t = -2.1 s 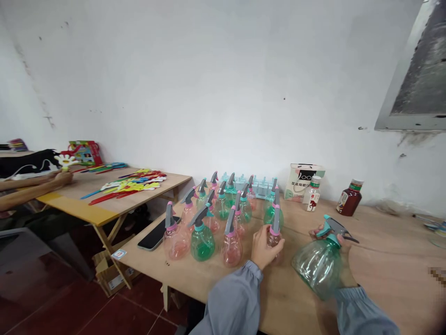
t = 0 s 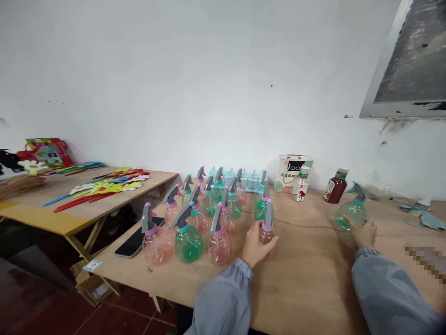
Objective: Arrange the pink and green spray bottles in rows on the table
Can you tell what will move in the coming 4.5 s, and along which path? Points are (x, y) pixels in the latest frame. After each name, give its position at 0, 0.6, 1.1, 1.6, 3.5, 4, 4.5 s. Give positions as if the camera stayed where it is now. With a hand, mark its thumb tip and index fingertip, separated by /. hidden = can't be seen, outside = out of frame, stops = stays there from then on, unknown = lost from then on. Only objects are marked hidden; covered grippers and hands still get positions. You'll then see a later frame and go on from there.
pink spray bottle: (266, 240) (289, 251) (305, 266) (295, 274) (385, 254) (380, 245) (377, 237)
green spray bottle with pink collar: (263, 208) (263, 208) (265, 216) (261, 222) stops
left hand: (273, 238)/(267, 226) (292, 256)/(282, 232) (272, 222)/(260, 206) (268, 230)/(256, 211) (269, 230)/(257, 211) stops
right hand: (342, 216)/(363, 215) (287, 236)/(287, 216) (307, 226)/(292, 227) (306, 225)/(290, 230) (393, 228)/(390, 226) unknown

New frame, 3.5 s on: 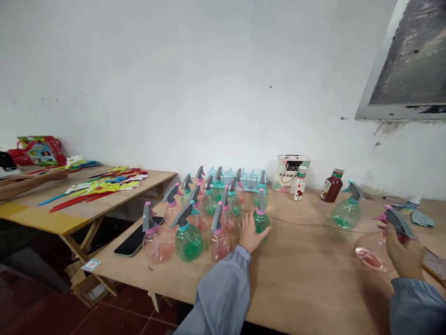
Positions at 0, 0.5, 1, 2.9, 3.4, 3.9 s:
pink spray bottle: (376, 249) (373, 241) (369, 233) stops
green spray bottle with pink collar: (261, 220) (261, 220) (262, 222) (304, 263) (294, 255) (294, 261)
green spray bottle with teal collar: (261, 192) (261, 192) (261, 192) (262, 224) stops
left hand: (267, 228)/(256, 210) (267, 228)/(256, 210) (269, 230)/(258, 210) (274, 235)/(270, 218) stops

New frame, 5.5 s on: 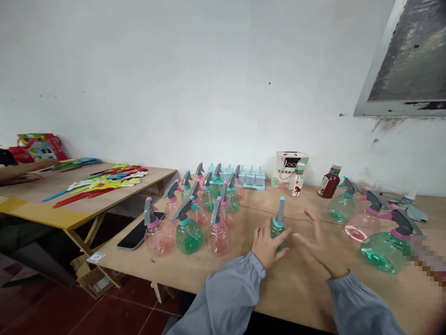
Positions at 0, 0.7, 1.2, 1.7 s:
green spray bottle with teal collar: (278, 233) (300, 249) (300, 255) (297, 256)
pink spray bottle: (219, 238) (225, 239) (252, 227) (251, 228)
left hand: (287, 249)/(288, 229) (234, 236)/(220, 222) (259, 233)/(249, 213) (258, 235)/(248, 214)
right hand: (297, 233)/(306, 215) (307, 214)/(294, 214) (311, 220)/(298, 220) (308, 218)/(292, 220)

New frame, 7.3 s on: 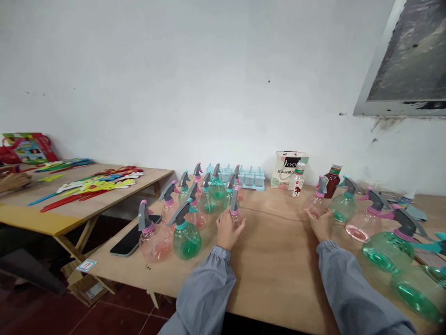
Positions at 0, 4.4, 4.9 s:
pink spray bottle: (233, 219) (277, 234) (332, 230)
green spray bottle with teal collar: (229, 198) (244, 228) (244, 228)
right hand: (305, 207)/(325, 206) (296, 211)/(289, 205) (338, 209)/(338, 208)

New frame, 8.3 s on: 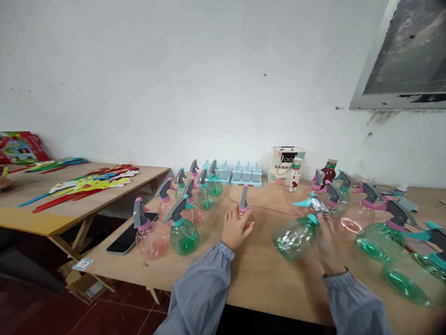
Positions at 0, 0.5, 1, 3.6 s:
green spray bottle with teal collar: (297, 238) (352, 245) (351, 241) (351, 241)
pink spray bottle: (243, 218) (244, 218) (256, 229) (273, 259)
green spray bottle with teal collar: (184, 236) (184, 236) (184, 236) (235, 218)
left hand: (250, 222)/(251, 210) (250, 222)/(250, 211) (257, 236)/(266, 218) (241, 215)/(233, 208)
right hand: (319, 213)/(314, 209) (363, 226)/(373, 220) (285, 224)/(291, 207) (284, 230)/(277, 212)

